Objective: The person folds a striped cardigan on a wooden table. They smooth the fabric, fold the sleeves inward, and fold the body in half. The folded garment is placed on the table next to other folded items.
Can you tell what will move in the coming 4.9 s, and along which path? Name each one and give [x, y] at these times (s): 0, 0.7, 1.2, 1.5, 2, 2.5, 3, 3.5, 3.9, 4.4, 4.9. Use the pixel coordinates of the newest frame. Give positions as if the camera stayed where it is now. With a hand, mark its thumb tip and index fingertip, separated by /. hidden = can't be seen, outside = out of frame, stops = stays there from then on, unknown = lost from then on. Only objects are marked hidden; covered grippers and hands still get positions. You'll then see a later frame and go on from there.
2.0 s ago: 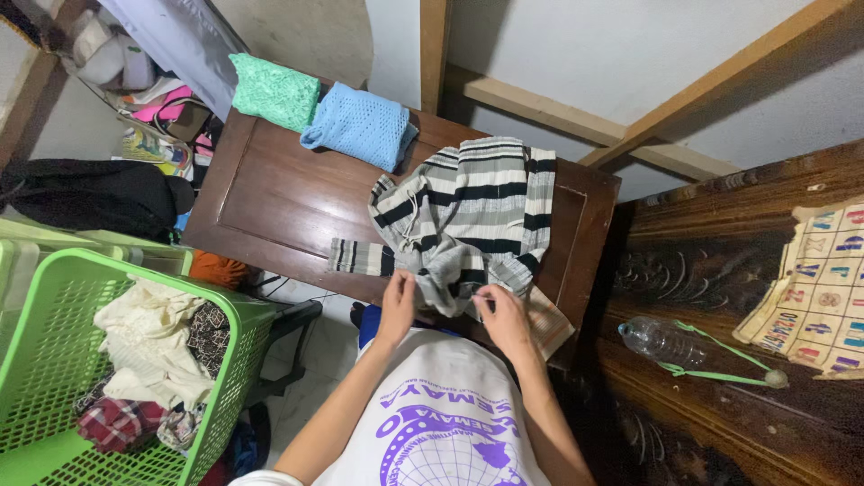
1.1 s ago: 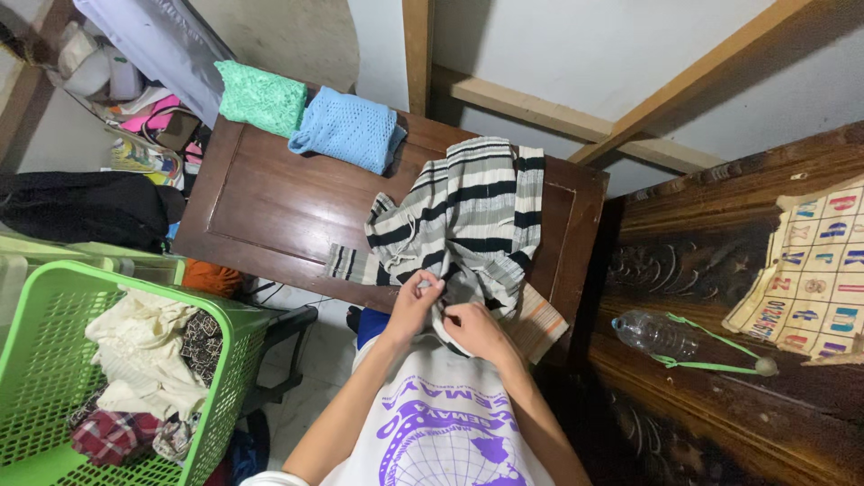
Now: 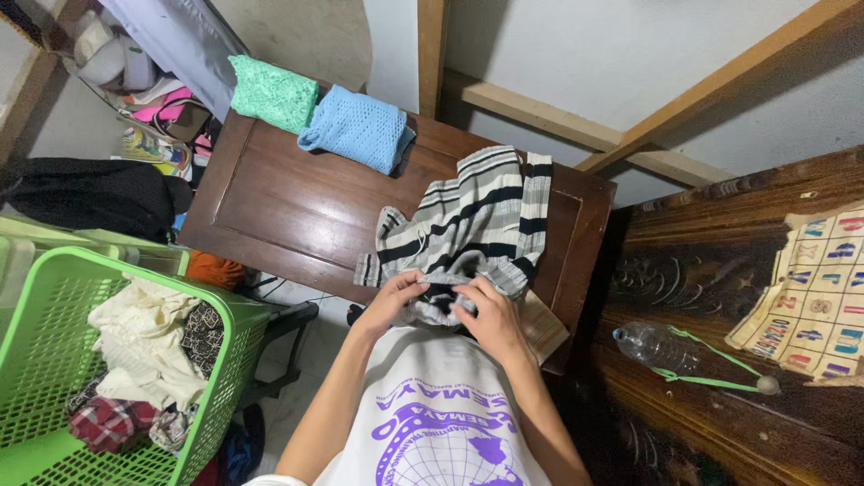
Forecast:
grey, black and white striped cardigan: [466, 236] [469, 237] [474, 238] [474, 240] [475, 239] [467, 243] [453, 239] [436, 245] [411, 247] [410, 253] [417, 247]
left hand: [426, 287]/[428, 291] [433, 304]/[435, 297] [435, 301]/[433, 299] [420, 295]/[419, 287] [410, 274]/[413, 278] [424, 289]/[421, 295] [402, 289]/[405, 272] [342, 275]/[347, 283] [321, 303]/[329, 301] [309, 291]/[315, 299] [308, 281]/[311, 282]
right hand: [456, 309]/[458, 291] [477, 298]/[472, 292] [458, 310]/[459, 293] [469, 294]/[475, 291] [476, 309]/[479, 304] [453, 313]/[455, 303] [423, 291]/[422, 289] [374, 303]/[371, 298] [327, 306]/[330, 298] [293, 315]/[292, 302] [325, 292]/[336, 272]

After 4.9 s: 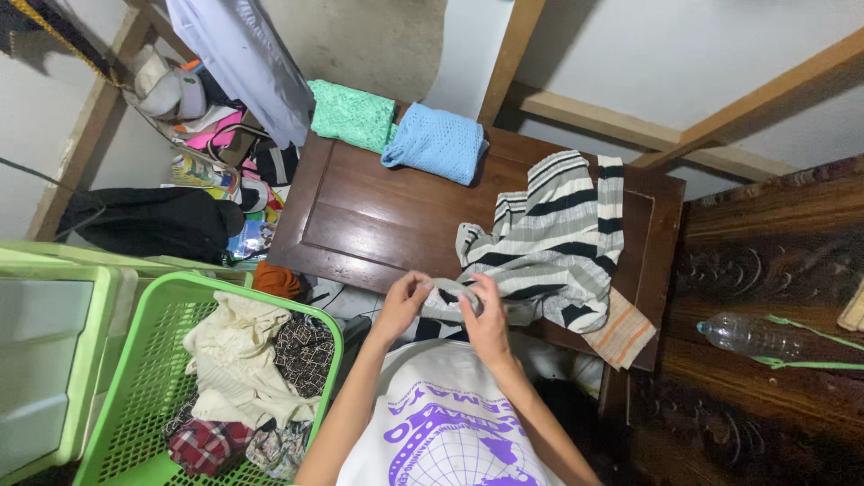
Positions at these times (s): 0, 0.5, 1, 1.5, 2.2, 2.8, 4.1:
grey, black and white striped cardigan: [547, 248] [544, 245] [548, 243] [544, 244] [563, 240] [597, 226] [605, 226]
left hand: [428, 287]/[430, 289] [454, 291]/[450, 278] [443, 285]/[448, 277] [423, 267]/[428, 277] [480, 268]/[477, 261] [561, 266]/[569, 250] [565, 251]/[558, 254]
right hand: [462, 297]/[472, 277] [488, 286]/[476, 281] [472, 296]/[475, 281] [469, 299]/[469, 290] [520, 289]/[525, 284] [612, 271]/[606, 267] [601, 257]/[589, 257]

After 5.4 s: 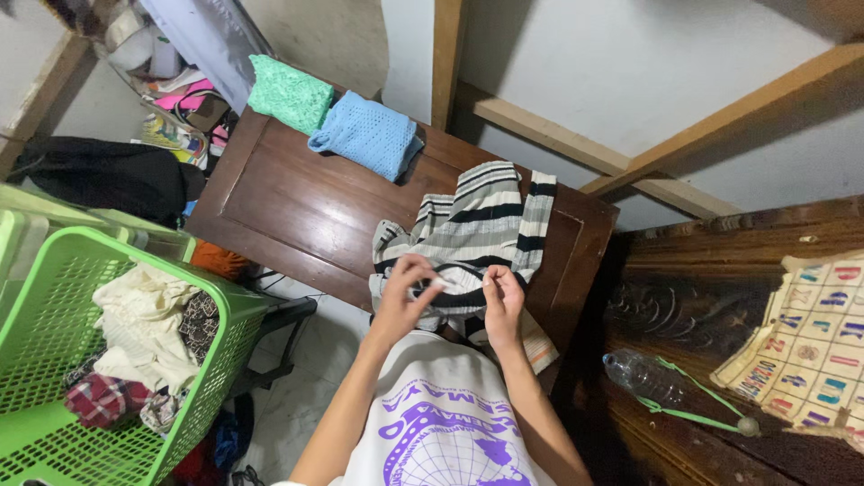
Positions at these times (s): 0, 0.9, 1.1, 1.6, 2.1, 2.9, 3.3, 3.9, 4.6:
grey, black and white striped cardigan: [468, 248] [467, 248] [468, 248] [468, 247] [465, 245] [470, 250] [440, 247] [403, 242] [342, 246]
left hand: [439, 288]/[432, 280] [440, 273]/[447, 281] [454, 288]/[453, 291] [441, 282]/[441, 281] [447, 288]/[446, 287] [420, 264]/[420, 268] [300, 216]/[303, 218] [317, 286]/[322, 289] [240, 281]/[243, 275]
right hand: [485, 277]/[485, 277] [471, 293]/[463, 296] [471, 295]/[464, 301] [462, 305]/[460, 297] [458, 309]/[464, 297] [516, 275]/[504, 263] [448, 261]/[439, 253] [366, 278]/[359, 284] [254, 296]/[254, 288]

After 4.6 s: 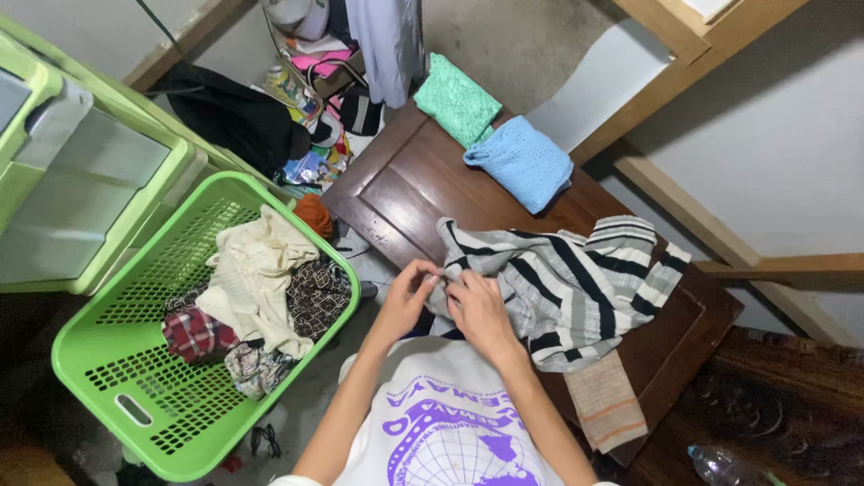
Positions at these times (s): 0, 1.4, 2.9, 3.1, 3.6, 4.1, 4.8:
grey, black and white striped cardigan: [556, 286] [581, 298] [576, 293] [578, 294] [569, 289] [564, 292] [559, 298]
left hand: [434, 280]/[437, 275] [489, 307]/[489, 298] [479, 300]/[475, 296] [471, 296]/[470, 295] [438, 275]/[440, 279] [438, 291]/[440, 291] [421, 282]/[420, 279]
right hand: [447, 301]/[449, 293] [529, 327]/[530, 329] [510, 312]/[511, 299] [494, 306]/[499, 296] [472, 307]/[471, 290] [474, 294]/[476, 290] [487, 305]/[491, 304]

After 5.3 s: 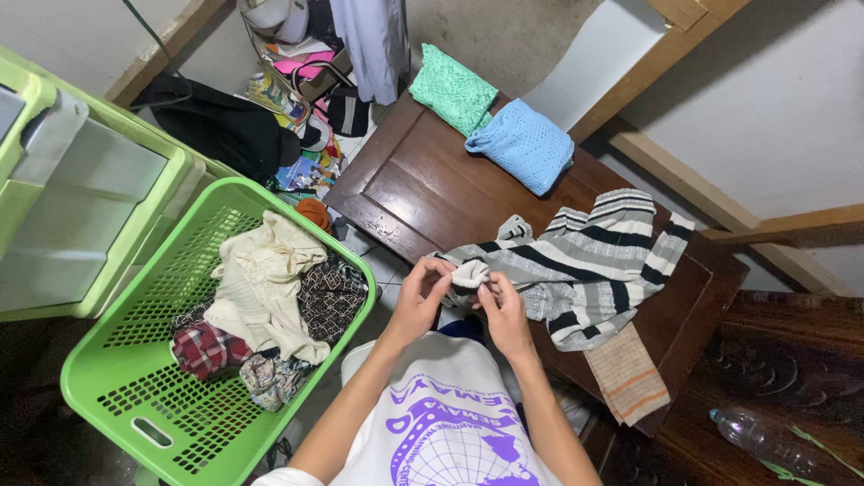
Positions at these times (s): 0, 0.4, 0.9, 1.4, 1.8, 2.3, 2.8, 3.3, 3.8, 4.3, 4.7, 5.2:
grey, black and white striped cardigan: [574, 270] [571, 268] [571, 268] [568, 266] [572, 267] [574, 271] [587, 271] [618, 277] [621, 282] [624, 279] stops
left hand: [448, 279]/[446, 276] [451, 274]/[452, 274] [447, 278]/[443, 269] [460, 311]/[466, 303] [439, 276]/[432, 276] [447, 274]/[444, 280] [518, 315]/[519, 316] [575, 330]/[574, 326] [600, 339]/[593, 323] [598, 335]/[595, 310] [591, 320]/[591, 308] [594, 327]/[594, 316]
right hand: [478, 287]/[477, 280] [474, 290]/[478, 285] [474, 293]/[475, 285] [472, 300]/[473, 297] [473, 302]/[474, 298] [474, 301]/[479, 293] [543, 322]/[550, 311] [600, 350]/[611, 341] [635, 339]/[637, 346] [618, 333]/[614, 326] [632, 339]/[629, 336] [612, 343]/[612, 339]

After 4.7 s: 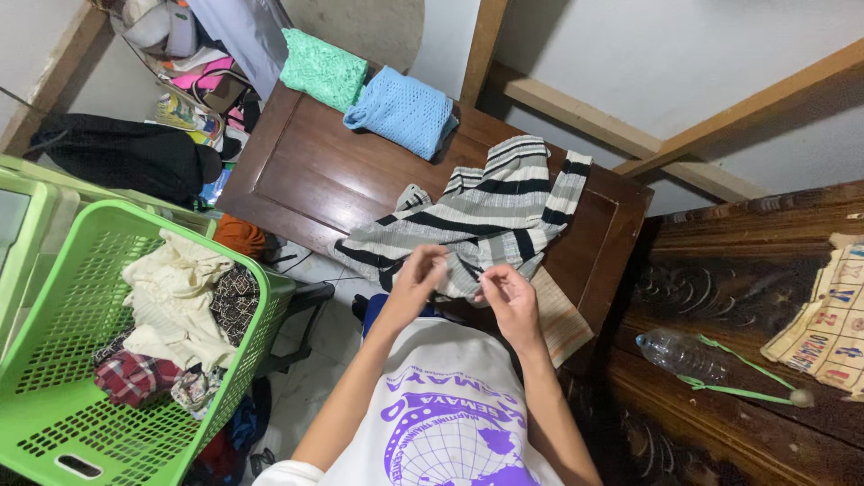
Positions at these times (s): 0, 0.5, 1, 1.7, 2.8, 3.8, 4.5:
left hand: [443, 271]/[444, 260] [445, 276]/[446, 266] [450, 279]/[448, 270] [449, 284]/[450, 278] [449, 273]/[451, 273] [444, 269]/[437, 283] [444, 281]/[442, 271]
right hand: [485, 281]/[483, 279] [473, 289]/[473, 285] [459, 294]/[463, 288] [480, 274]/[470, 277] [482, 273]/[477, 287] [476, 280]/[471, 273] [516, 277]/[522, 280]

